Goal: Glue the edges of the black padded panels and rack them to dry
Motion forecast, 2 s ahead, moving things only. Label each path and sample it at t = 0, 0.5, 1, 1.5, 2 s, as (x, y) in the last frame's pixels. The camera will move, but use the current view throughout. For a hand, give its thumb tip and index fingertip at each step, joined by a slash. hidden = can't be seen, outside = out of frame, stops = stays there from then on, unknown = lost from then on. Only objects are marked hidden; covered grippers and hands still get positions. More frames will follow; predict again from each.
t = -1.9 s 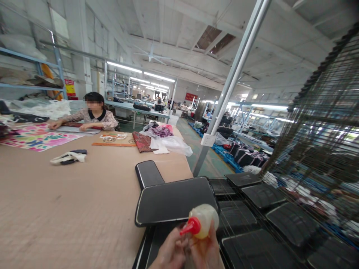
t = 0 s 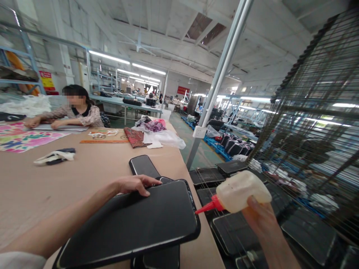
glue bottle with red nozzle: (240, 193) (240, 198) (251, 211) (255, 221) (252, 227)
black padded panel: (137, 222) (136, 223) (138, 227) (146, 229) (149, 232)
left hand: (149, 198)/(165, 186) (150, 197)/(164, 188) (150, 202)/(163, 192) (153, 205)/(165, 194) (157, 206)/(166, 195)
right hand: (249, 195)/(244, 176) (250, 198)/(240, 180) (254, 213)/(257, 200) (249, 226)/(258, 227) (246, 231)/(255, 234)

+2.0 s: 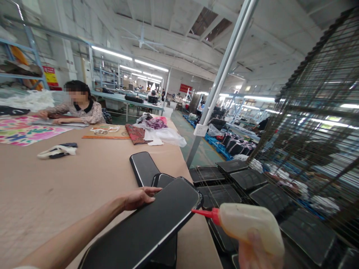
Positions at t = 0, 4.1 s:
black padded panel: (147, 226) (160, 207)
left hand: (155, 202)/(165, 191) (161, 180)/(161, 173)

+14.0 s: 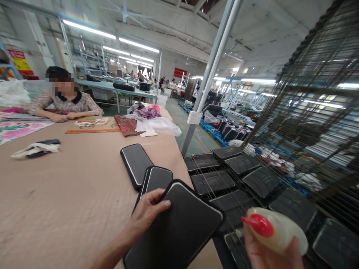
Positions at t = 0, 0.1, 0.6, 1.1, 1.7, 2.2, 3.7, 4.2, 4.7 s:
glue bottle with red nozzle: (276, 232) (285, 228) (329, 220) (257, 211) (242, 208) (243, 201) (259, 212) (259, 217) (258, 217)
black padded panel: (174, 230) (178, 241) outside outside outside (111, 259) (116, 250) (117, 240) (121, 234)
left hand: (173, 203)/(175, 203) (179, 204)/(182, 202) outside outside outside (167, 266)/outside (163, 203)/(164, 209) (162, 197)/(166, 202) (163, 193)/(166, 197)
right hand: (301, 235)/(275, 217) (310, 234)/(281, 214) outside/(299, 176) (290, 221)/(239, 166) (270, 218)/(230, 165) (266, 212)/(235, 165) (274, 220)/(274, 194) (272, 227)/(267, 196) (269, 227)/(262, 195)

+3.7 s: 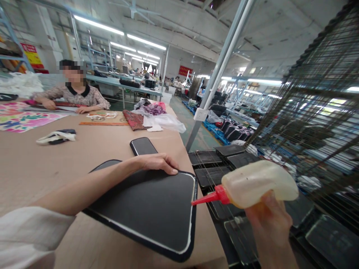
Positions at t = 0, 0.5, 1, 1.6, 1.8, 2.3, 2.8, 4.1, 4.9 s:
glue bottle with red nozzle: (256, 185) (255, 187) (254, 188) (254, 188) (256, 190) (258, 197) (261, 199) (241, 194) (236, 196)
black padded panel: (145, 205) (143, 200) (145, 197) (144, 194) (142, 194) (137, 203) (145, 202) (145, 209) (154, 207)
left hand: (178, 176)/(179, 182) (177, 173)/(179, 177) (177, 171)/(178, 175) (174, 167)/(176, 171) (173, 165)/(174, 169) (170, 161)/(171, 163) (170, 162)/(170, 165) (169, 162)/(167, 165) (171, 161)/(170, 164)
right hand: (266, 188)/(269, 172) (265, 192)/(262, 174) (262, 191)/(259, 173) (260, 194)/(260, 177) (261, 196)/(261, 182) (258, 199)/(273, 188) (263, 200)/(278, 191) (243, 197)/(252, 185) (242, 197)/(247, 188)

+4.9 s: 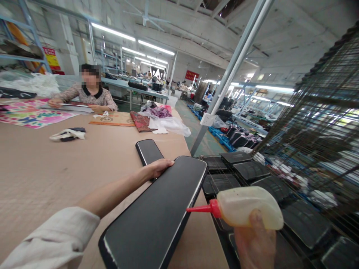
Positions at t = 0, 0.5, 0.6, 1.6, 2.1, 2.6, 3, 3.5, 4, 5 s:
glue bottle with red nozzle: (247, 207) (246, 209) (245, 209) (243, 213) (241, 214) (243, 218) (245, 219) (252, 209) (258, 200) (251, 214)
black padded panel: (159, 211) (164, 208) (163, 208) (165, 200) (164, 195) (164, 187) (163, 184) (166, 179) (169, 182) hidden
left hand: (177, 164)/(176, 167) (176, 162)/(178, 166) (175, 162)/(178, 166) (171, 159)/(175, 163) (168, 158)/(171, 160) (161, 154)/(162, 157) (156, 154)/(157, 155) (153, 151)/(155, 153) (155, 148)/(156, 150) unknown
right hand: (254, 209)/(259, 200) (253, 213)/(258, 203) (251, 213)/(256, 203) (248, 218)/(255, 208) (247, 220)/(252, 207) (248, 220)/(255, 208) (241, 225)/(250, 217) unknown

